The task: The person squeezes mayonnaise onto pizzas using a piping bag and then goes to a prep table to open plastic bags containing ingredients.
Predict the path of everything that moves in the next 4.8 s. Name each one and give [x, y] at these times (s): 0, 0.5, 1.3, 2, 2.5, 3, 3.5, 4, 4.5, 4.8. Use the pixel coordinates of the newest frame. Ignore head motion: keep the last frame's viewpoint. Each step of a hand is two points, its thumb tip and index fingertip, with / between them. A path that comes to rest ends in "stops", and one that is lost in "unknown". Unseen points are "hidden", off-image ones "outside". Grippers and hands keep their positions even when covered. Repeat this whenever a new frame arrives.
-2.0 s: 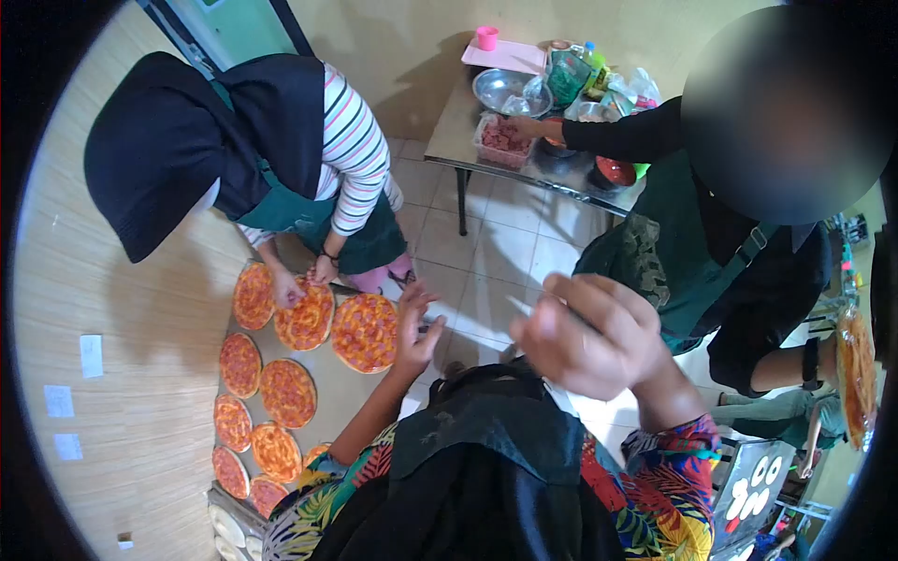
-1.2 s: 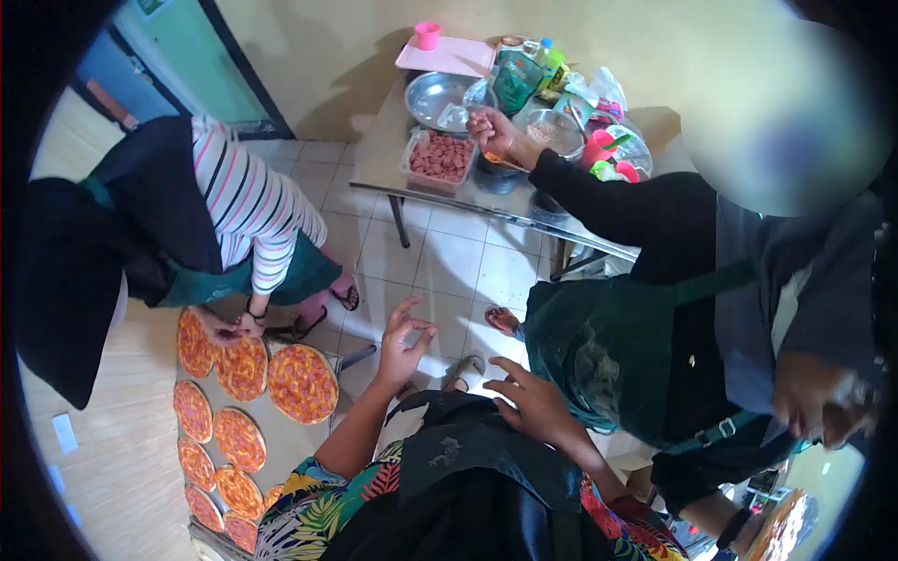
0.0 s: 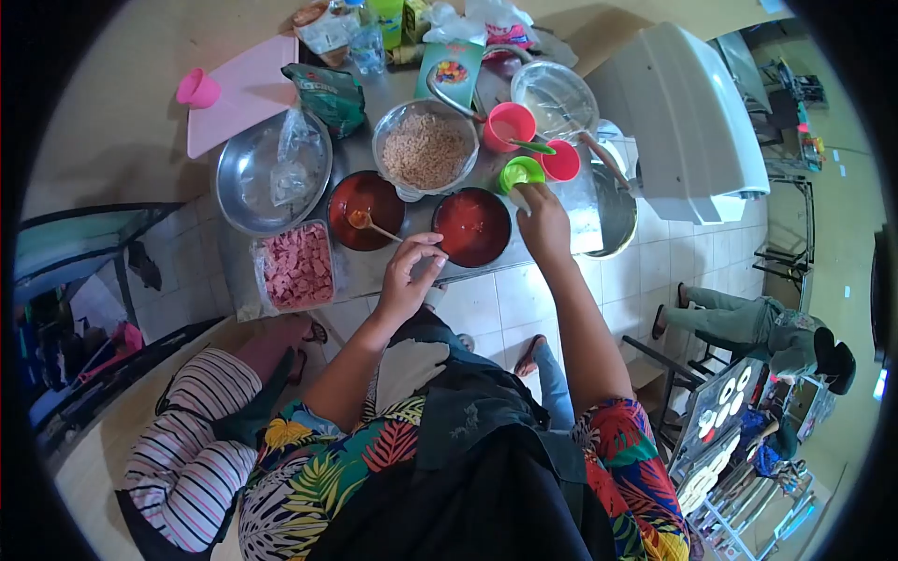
piping bag of mayonnaise: [521, 182] [545, 203] [639, 239] [749, 246] [723, 269] [574, 432] [426, 508] [478, 460] [449, 510] [434, 543]
left hand: [441, 260]/[442, 258] [541, 235]/[533, 215] [635, 249]/[640, 244] [691, 311]/[694, 306] [659, 334]/[664, 335] [542, 437]/[552, 437] [475, 527]/[480, 521] [474, 449]/[477, 447] [481, 508]/[487, 507] [472, 528]/[476, 521]
right hand: [524, 211]/[524, 183] [572, 207]/[567, 199] [665, 258]/[652, 250] [747, 250]/[747, 203] [714, 270]/[716, 222] [572, 420]/[533, 413] [356, 466]/[360, 468] [461, 446]/[474, 441] [427, 503]/[428, 498] [407, 545]/[407, 541]

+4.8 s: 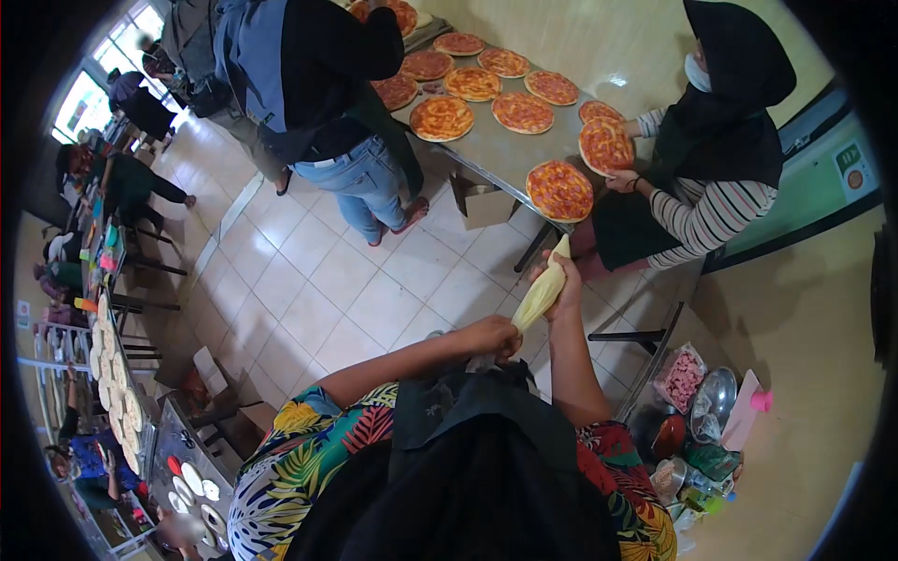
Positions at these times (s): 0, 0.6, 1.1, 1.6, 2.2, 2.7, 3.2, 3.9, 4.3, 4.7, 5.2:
piping bag of mayonnaise: [543, 288] [564, 219] [541, 200] [507, 189] [555, 193] [566, 181] [566, 177] [548, 182] [547, 182] [552, 183] [562, 174]
left hand: [516, 335]/[518, 347] [550, 248]/[549, 261] [555, 215]/[551, 220] [518, 202]/[514, 215] [561, 215]/[554, 229] [570, 204]/[572, 215] [574, 200]/[577, 209] [565, 199]/[569, 210] [564, 199]/[567, 209] [569, 200]/[572, 210] [575, 192]/[578, 201]
right hand: [556, 255]/[547, 252] [560, 191]/[556, 194] [525, 193]/[517, 198] [497, 186]/[488, 187] [542, 183]/[541, 186] [557, 169]/[556, 168] [552, 160]/[551, 159] [533, 169]/[534, 167] [533, 171]/[532, 168] [540, 172]/[539, 170] [549, 165]/[548, 161]

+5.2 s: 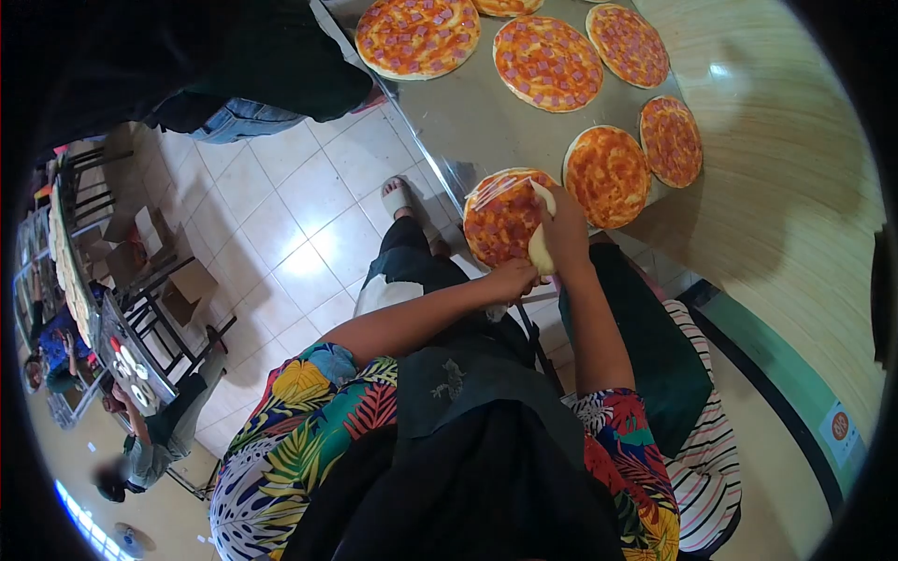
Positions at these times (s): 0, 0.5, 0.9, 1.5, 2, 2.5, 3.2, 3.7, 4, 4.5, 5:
piping bag of mayonnaise: [542, 233] [546, 236] [551, 238] [541, 253] [538, 259] [536, 265] [523, 284] [525, 288] [545, 279] [549, 287] [553, 289]
left hand: [538, 275]/[534, 288] [540, 283]/[536, 296] [545, 285]/[541, 295] [540, 304]/[540, 308] [542, 299]/[537, 310] [539, 303]/[534, 314] [523, 332]/[523, 332] [523, 338]/[526, 336] [544, 326]/[541, 332] [547, 327]/[540, 335] [552, 331]/[542, 340]
right hand: [534, 206]/[538, 193] [540, 206]/[542, 200] [544, 213]/[545, 203] [543, 225]/[544, 216] [536, 231]/[536, 224] [539, 236]/[539, 227] [521, 260]/[521, 253] [525, 267]/[521, 258] [550, 254]/[550, 244] [555, 264]/[553, 249] [560, 266]/[562, 256]

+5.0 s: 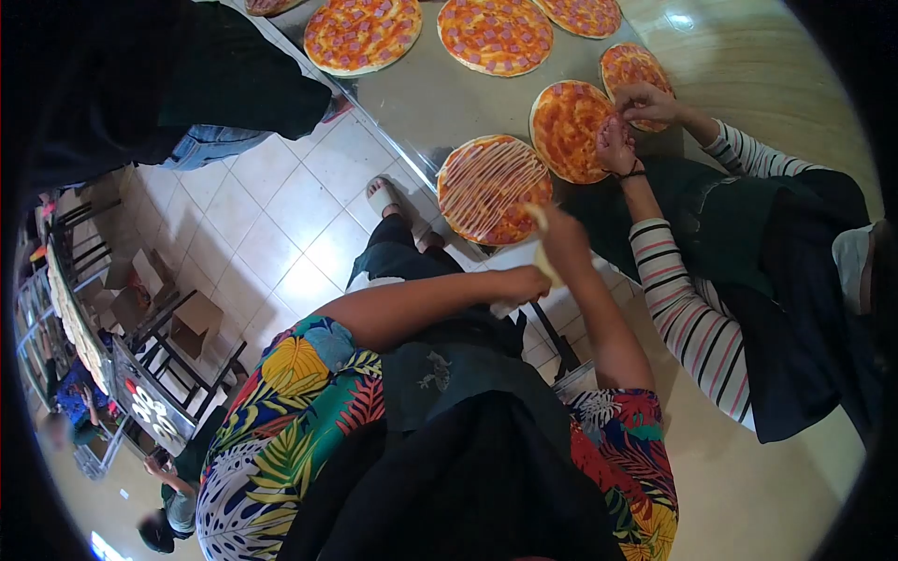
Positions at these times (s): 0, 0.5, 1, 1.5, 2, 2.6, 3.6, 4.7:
piping bag of mayonnaise: [542, 247] [541, 256] [540, 266] [540, 272] [542, 276] [591, 244] [491, 158] [415, 157]
left hand: [548, 290]/[540, 301] [545, 295]/[537, 306] [543, 307]/[535, 314] [547, 307]/[538, 316] [549, 313]/[539, 321] [567, 296]/[562, 308] [461, 257]/[465, 261] [418, 204]/[423, 215]
right hand: [544, 222]/[544, 212] [545, 231]/[543, 225] [544, 242]/[539, 230] [541, 249]/[539, 238] [545, 251]/[542, 241] [615, 216]/[596, 202] [485, 175]/[464, 109] [390, 155]/[386, 171]

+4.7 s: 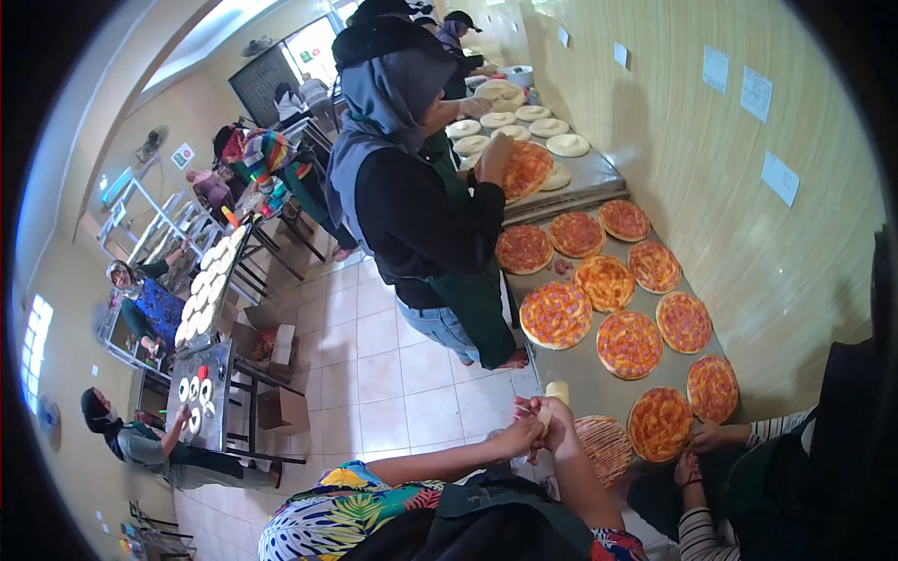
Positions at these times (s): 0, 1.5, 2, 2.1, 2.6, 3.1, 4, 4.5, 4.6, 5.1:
piping bag of mayonnaise: [553, 404] [594, 127] [641, 213] [658, 236] [700, 322] [697, 290] [608, 194] [610, 196] [609, 195] [638, 217]
left hand: [542, 430]/[541, 438] [481, 421]/[491, 423] [498, 412]/[506, 417] [503, 404]/[510, 410] [518, 330]/[531, 346] [516, 315]/[538, 319] [507, 296]/[523, 302] [534, 301]/[538, 306] [543, 299]/[550, 305] [571, 293]/[583, 299]
right hand: [539, 398]/[534, 405] [524, 201]/[548, 93] [587, 244]/[605, 155] [612, 266]/[625, 203] [658, 332]/[696, 301] [656, 296]/[695, 278] [569, 213]/[608, 180] [574, 208]/[609, 179] [575, 207]/[608, 179] [599, 229]/[637, 202]

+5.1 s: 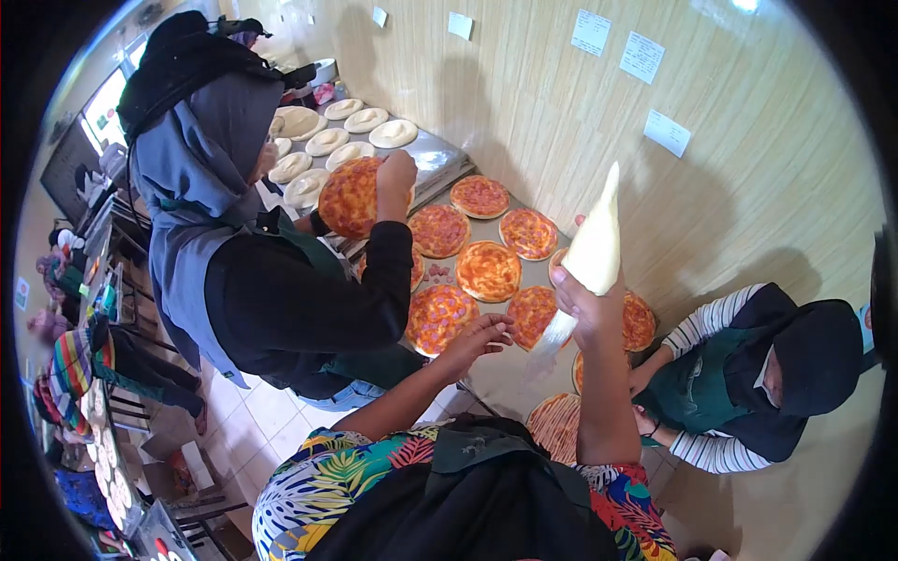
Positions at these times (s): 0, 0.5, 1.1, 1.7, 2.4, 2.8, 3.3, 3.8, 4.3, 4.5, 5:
piping bag of mayonnaise: [595, 245] [593, 260] [701, 392] [719, 499] [713, 531] [715, 543] [710, 528] [717, 527] outside outside outside
left hand: [501, 325]/[510, 321] [502, 335]/[510, 329] [527, 412]/[532, 405] [563, 480]/[566, 458] [551, 501]/[552, 479] [559, 499]/[562, 477] [565, 495]/[571, 479] [559, 497]/[565, 482] [606, 519]/[614, 509] [609, 534]/[618, 525] [581, 558]/[595, 551]
right hand: [556, 273]/[581, 222] [557, 280]/[579, 251] [665, 393]/[703, 370] [692, 499]/[724, 479] [682, 537]/[714, 506] [688, 546]/[717, 519] [681, 535]/[712, 502] [689, 551]/[727, 518] outside outside outside

